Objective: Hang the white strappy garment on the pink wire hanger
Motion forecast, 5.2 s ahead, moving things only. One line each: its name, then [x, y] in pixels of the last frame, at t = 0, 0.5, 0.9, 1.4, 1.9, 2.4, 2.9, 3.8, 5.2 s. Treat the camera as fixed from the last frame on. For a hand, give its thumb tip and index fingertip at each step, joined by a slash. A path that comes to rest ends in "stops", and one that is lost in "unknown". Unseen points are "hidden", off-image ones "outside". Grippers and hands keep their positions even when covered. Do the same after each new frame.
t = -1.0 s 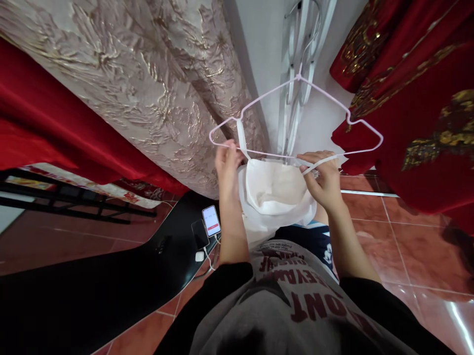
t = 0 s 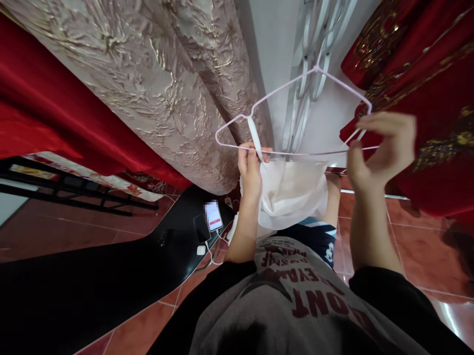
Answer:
pink wire hanger: [309, 115] [309, 117] [299, 118] [300, 119] [305, 117] [306, 120] [307, 119] [303, 119] [297, 119]
white strappy garment: [291, 193] [287, 192] [275, 195] [280, 196] [281, 194] [283, 196] [271, 193] [291, 197] [267, 197]
left hand: [251, 143]/[255, 149] [273, 157]/[272, 155] [221, 140]/[227, 154] [254, 142]/[250, 148] [227, 131]/[226, 132] [235, 139]/[235, 138] [197, 133]/[188, 121] [253, 142]/[257, 155] [209, 131]/[205, 123]
right hand: [346, 141]/[343, 127] [297, 164]/[293, 154] [295, 166]/[290, 155] [298, 166]/[292, 153] [299, 172]/[293, 154] [297, 173]/[296, 157] [298, 172]/[296, 156] [342, 161]/[335, 154] [297, 167]/[297, 159]

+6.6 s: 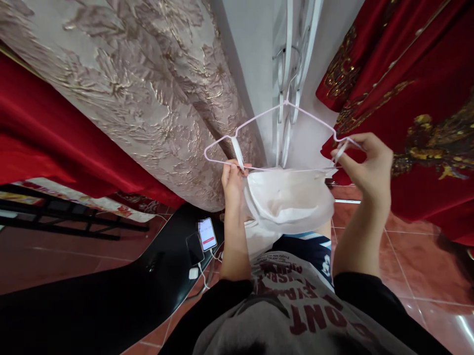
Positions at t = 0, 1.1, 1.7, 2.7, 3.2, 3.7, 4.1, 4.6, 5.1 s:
white strappy garment: [283, 204] [262, 206] [274, 206] [277, 206] [260, 208] [273, 206] [289, 200] [274, 204] [272, 206]
left hand: [236, 161]/[238, 167] [210, 160]/[208, 153] [238, 161]/[244, 168] [240, 166]/[241, 162] [217, 141]/[218, 136] [228, 154]/[228, 156] [234, 159]/[234, 165] [240, 161]/[237, 163] [196, 154]/[199, 147]
right hand: [331, 151]/[339, 142] [291, 179]/[286, 170] [320, 154]/[319, 148] [300, 171]/[297, 169] [294, 175]/[296, 179] [295, 177]/[295, 174] [345, 152]/[351, 141] [288, 178]/[283, 169] [291, 176]/[285, 171]

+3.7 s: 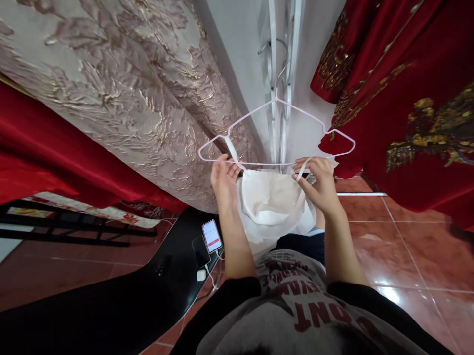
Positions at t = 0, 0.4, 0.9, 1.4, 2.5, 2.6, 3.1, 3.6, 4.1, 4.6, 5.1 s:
white strappy garment: [273, 205] [288, 198] [274, 203] [272, 206] [278, 202] [278, 201] [283, 205] [265, 210] [271, 207] [284, 200] [278, 203]
left hand: [223, 156]/[224, 157] [230, 161]/[231, 166] [236, 162]/[234, 164] [191, 158]/[193, 151] [227, 158]/[233, 171] [226, 157]/[233, 171] [234, 161]/[240, 171] [212, 160]/[209, 155] [224, 144]/[217, 146] [232, 159]/[232, 163] [243, 161]/[237, 165]
right hand: [293, 174]/[293, 171] [344, 144]/[350, 133] [287, 175]/[281, 167] [289, 173]/[284, 169] [346, 145]/[368, 126] [342, 142]/[368, 119] [305, 168]/[302, 163] [295, 173]/[294, 174] [293, 173]/[291, 175] [362, 146]/[366, 138] [307, 160]/[302, 146]

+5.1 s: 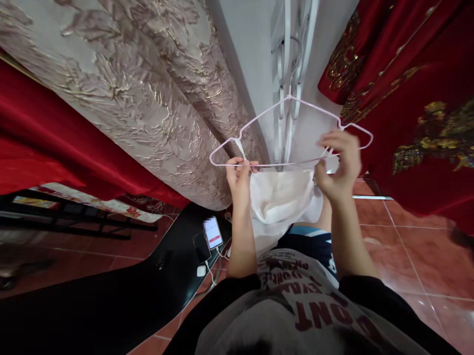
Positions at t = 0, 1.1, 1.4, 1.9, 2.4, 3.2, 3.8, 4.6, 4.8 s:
white strappy garment: [282, 202] [268, 205] [281, 201] [282, 198] [276, 206] [277, 207] [297, 198] [282, 199] [276, 202]
left hand: [249, 159]/[242, 163] [219, 162]/[221, 159] [235, 160]/[238, 167] [228, 160]/[230, 168] [226, 167]/[228, 167] [224, 145]/[226, 154] [228, 158]/[232, 163] [248, 165]/[254, 163] [249, 177]/[255, 178]
right hand: [313, 160]/[309, 145] [286, 183]/[280, 168] [322, 160]/[327, 142] [376, 127]/[389, 110] [298, 171]/[294, 167] [294, 178]/[294, 169] [357, 138]/[364, 128] [291, 173]/[285, 164] [294, 171]/[287, 166]

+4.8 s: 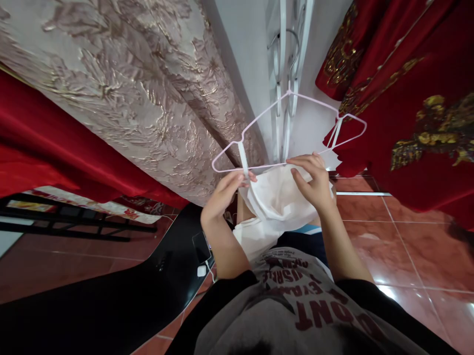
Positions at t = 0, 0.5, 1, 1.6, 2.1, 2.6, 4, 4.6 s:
white strappy garment: [275, 201] [267, 203] [279, 201] [289, 199] [264, 205] [275, 205] [278, 202] [265, 204]
left hand: [247, 176]/[253, 176] [187, 165]/[194, 157] [232, 159]/[238, 165] [237, 157]/[242, 165] [205, 171]/[204, 162] [230, 130]/[224, 140] [252, 167]/[251, 162] [212, 157]/[213, 154]
right hand: [293, 169]/[285, 164] [292, 172]/[284, 167] [327, 155]/[326, 145] [375, 143]/[359, 149] [293, 171]/[292, 174] [296, 171]/[296, 175] [285, 172]/[280, 162] [288, 175]/[280, 164]

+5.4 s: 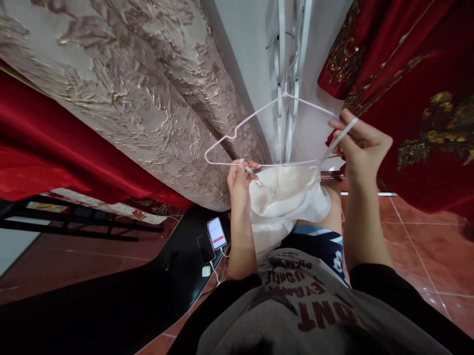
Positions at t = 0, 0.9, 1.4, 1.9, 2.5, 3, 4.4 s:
white strappy garment: [284, 200] [270, 205] [275, 207] [282, 202] [281, 201] [277, 207] [283, 196]
left hand: [242, 160]/[246, 167] [207, 169]/[200, 164] [232, 140]/[237, 146] [240, 160]/[239, 162] [238, 156]/[240, 162] [227, 166]/[239, 169] [232, 158]/[239, 167]
right hand: [334, 131]/[338, 116] [298, 173]/[295, 170] [292, 174]/[288, 164] [332, 158]/[341, 142] [315, 150]/[310, 128] [287, 171]/[281, 164] [370, 118]/[385, 99]

